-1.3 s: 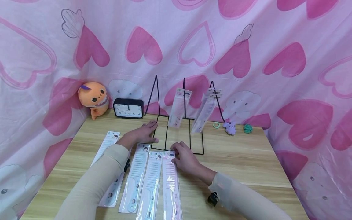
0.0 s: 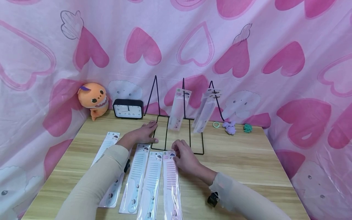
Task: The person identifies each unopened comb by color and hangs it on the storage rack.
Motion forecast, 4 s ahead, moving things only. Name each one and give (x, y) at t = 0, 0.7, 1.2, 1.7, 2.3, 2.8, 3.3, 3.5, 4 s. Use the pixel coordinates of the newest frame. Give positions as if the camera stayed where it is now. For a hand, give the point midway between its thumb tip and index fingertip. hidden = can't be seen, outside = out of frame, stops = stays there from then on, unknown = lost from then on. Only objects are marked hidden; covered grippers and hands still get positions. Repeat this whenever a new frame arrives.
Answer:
pink comb in clear packaging: (172, 185) (173, 179) (175, 172) (175, 159) (180, 151) (180, 146) (179, 142) (179, 137) (179, 126)
right hand: (174, 155) (179, 146) (184, 140) (187, 134) (194, 126) (196, 122) (195, 118) (194, 114) (193, 103)

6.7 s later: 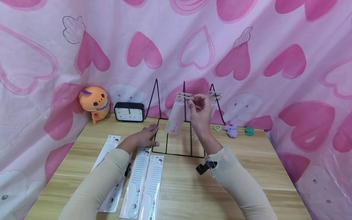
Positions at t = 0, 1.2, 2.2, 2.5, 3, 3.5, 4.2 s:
right hand: (192, 98) (190, 115) (174, 147) (170, 152) (164, 158) (162, 159) (161, 159)

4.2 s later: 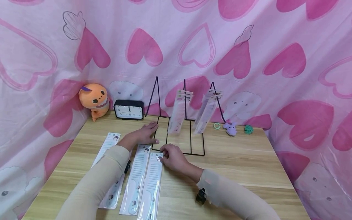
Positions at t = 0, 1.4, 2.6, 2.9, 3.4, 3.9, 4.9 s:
light blue comb in clear packaging: (151, 186) (151, 186) (151, 185) (151, 184) (152, 184) (153, 182) (155, 180)
right hand: (161, 156) (161, 155) (160, 155) (160, 154) (160, 154) (160, 152) (162, 147)

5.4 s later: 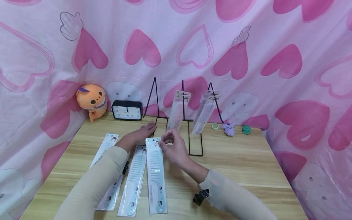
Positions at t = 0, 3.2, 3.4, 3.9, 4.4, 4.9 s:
light blue comb in clear packaging: (156, 175) (157, 137) (158, 134) (157, 113) (155, 110) (152, 103)
right hand: (161, 141) (154, 113) (156, 110) (158, 101) (160, 92) (160, 89)

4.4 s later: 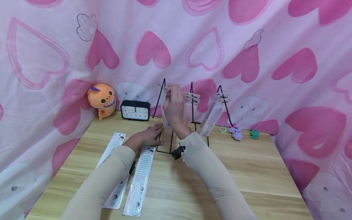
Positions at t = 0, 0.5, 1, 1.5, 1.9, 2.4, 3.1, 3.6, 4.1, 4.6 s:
light blue comb in clear packaging: (164, 111) (161, 104) stops
right hand: (169, 93) (169, 91) (165, 91) (157, 112) (165, 133) (189, 147) (206, 146) stops

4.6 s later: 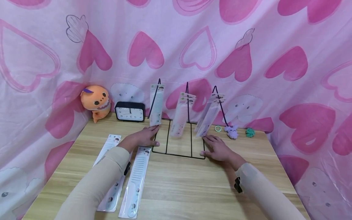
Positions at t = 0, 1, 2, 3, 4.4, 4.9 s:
light blue comb in clear packaging: (102, 156) (102, 156) (102, 156) (101, 165) stops

